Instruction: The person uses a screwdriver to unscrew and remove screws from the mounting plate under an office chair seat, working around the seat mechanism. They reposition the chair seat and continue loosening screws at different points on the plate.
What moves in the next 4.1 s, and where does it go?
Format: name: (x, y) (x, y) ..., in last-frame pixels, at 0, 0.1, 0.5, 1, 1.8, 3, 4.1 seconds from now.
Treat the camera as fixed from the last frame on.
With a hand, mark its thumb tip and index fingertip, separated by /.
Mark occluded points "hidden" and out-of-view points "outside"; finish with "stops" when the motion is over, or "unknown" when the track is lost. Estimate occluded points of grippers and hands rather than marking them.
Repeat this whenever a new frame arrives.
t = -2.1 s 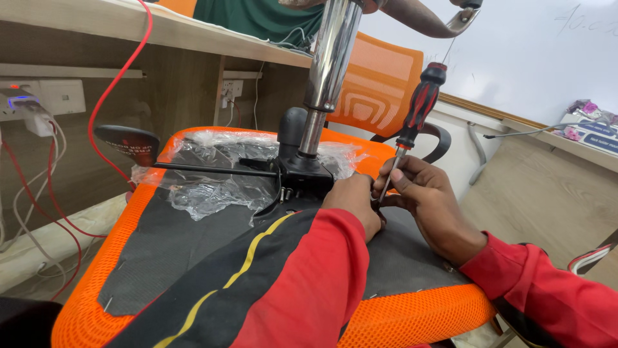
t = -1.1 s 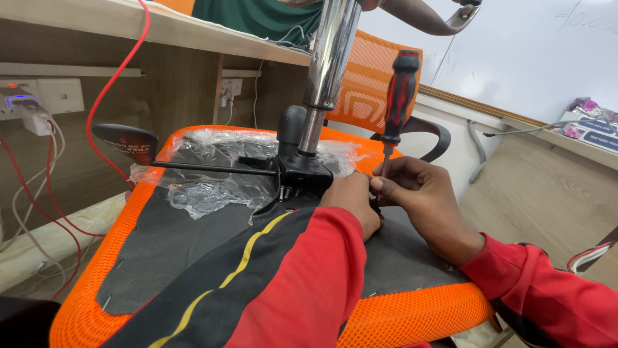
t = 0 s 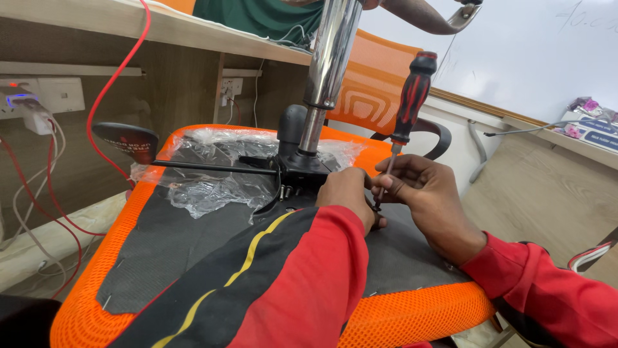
red and black screwdriver: (404, 126) (406, 126) (401, 125) (406, 127) (393, 124) (425, 129) (426, 134)
left hand: (381, 225)/(366, 192) (380, 225)/(367, 191) (376, 221)/(372, 193) (372, 213)/(372, 196) (369, 210)/(369, 196) (374, 214)/(370, 187) (375, 218)/(369, 182)
right hand: (384, 178)/(381, 171) (385, 177)/(381, 170) (381, 180)/(380, 176) (378, 180)/(378, 178) (387, 175)/(380, 173) (394, 170)/(400, 155) (393, 171)/(396, 160)

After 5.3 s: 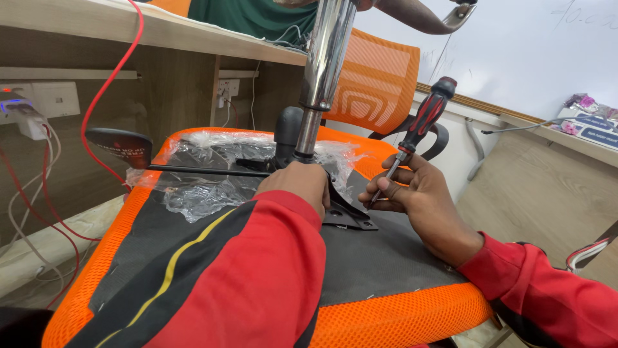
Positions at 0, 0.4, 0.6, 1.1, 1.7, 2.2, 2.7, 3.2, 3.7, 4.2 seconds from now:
left hand: (310, 208)/(322, 209) (313, 224)/(326, 221) (323, 237)/(333, 227) (321, 232)/(332, 224) (351, 250)/(345, 237) (330, 231)/(356, 230) (337, 220)/(349, 218) (342, 231)/(344, 223) (344, 243)/(344, 223) (308, 233)/(299, 212)

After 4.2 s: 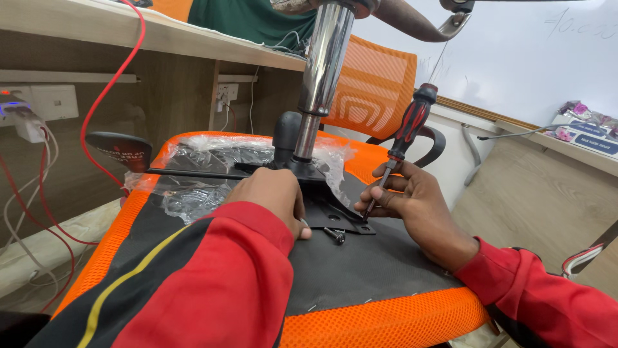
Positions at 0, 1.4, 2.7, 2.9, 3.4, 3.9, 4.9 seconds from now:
red and black screwdriver: (400, 147) (397, 148) (299, 132) (287, 126) (290, 134) (280, 135) (263, 112)
left hand: (305, 238)/(296, 217) (253, 205)/(259, 194) (268, 234)/(253, 218) (271, 233)/(247, 218) (269, 230)/(252, 221) (259, 217)/(242, 210) (285, 55)/(254, 48)
right hand: (374, 187)/(375, 176) (375, 188)/(373, 178) (273, 181)/(278, 168) (266, 181)/(270, 168) (266, 187)/(272, 174) (260, 192)/(263, 184) (256, 200)/(253, 182)

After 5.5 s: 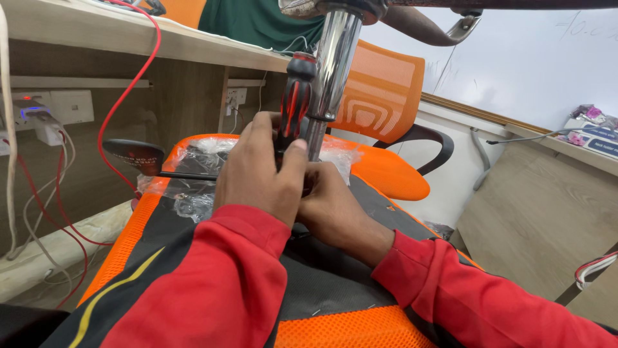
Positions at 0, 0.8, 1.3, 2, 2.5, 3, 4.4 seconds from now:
red and black screwdriver: (288, 135) (286, 137) (285, 139) (293, 142) (286, 141) (281, 139) (413, 149)
left hand: (298, 145)/(281, 126) (260, 201)/(259, 194) (263, 202)/(261, 194) (266, 200)/(260, 190) (268, 199)/(259, 187) (273, 198)/(261, 185) (288, 273)/(274, 226)
right hand: (272, 198)/(273, 194) (272, 191)/(268, 177) (271, 188)/(269, 183) (273, 196)/(274, 180) (271, 193)/(271, 183) (271, 189)/(265, 180) (389, 210)/(388, 200)

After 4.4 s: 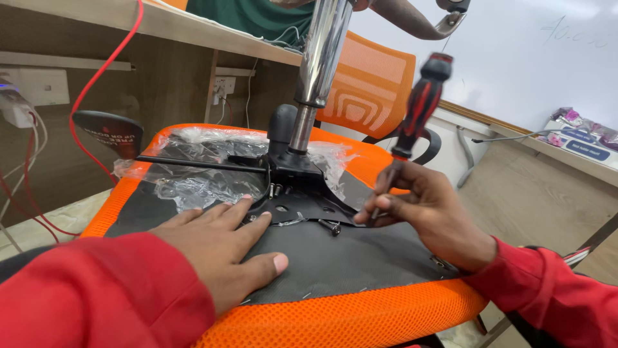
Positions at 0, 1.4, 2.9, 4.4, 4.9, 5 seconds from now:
red and black screwdriver: (406, 140) (481, 174) (481, 176) (488, 184) (475, 182) (475, 182)
left hand: (277, 263)/(263, 216) (196, 237)/(196, 231) (225, 236)/(243, 222) (265, 227)/(257, 227) unknown
right hand: (380, 201)/(379, 191) (450, 222)/(448, 220) (445, 222)/(445, 221) (457, 216)/(451, 217) (452, 227)/(447, 221) (452, 229)/(448, 221)

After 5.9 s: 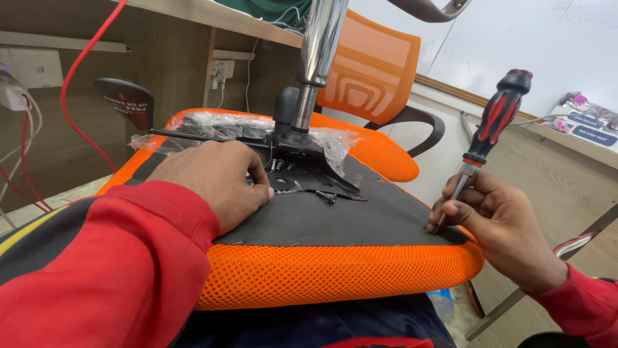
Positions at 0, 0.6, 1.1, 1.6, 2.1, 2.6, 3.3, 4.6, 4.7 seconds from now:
red and black screwdriver: (477, 152) (480, 154) (480, 154) (468, 152) (457, 146) (446, 139) (441, 142) (277, 88) (279, 88)
left hand: (265, 194)/(258, 197) (266, 194)/(258, 198) (266, 195)/(259, 198) (265, 195)/(258, 197) (275, 193)/(268, 195) (297, 189)/(294, 188) (291, 192)/(268, 195) (256, 200)/(235, 207) (258, 202)/(235, 209)
right hand: (448, 201)/(447, 195) (450, 208)/(444, 202) (450, 207)/(443, 205) (447, 205)/(439, 202) (437, 199)/(436, 196) (432, 183)/(428, 183) (429, 185)/(425, 186) (256, 150)/(258, 142) (255, 151)/(258, 141)

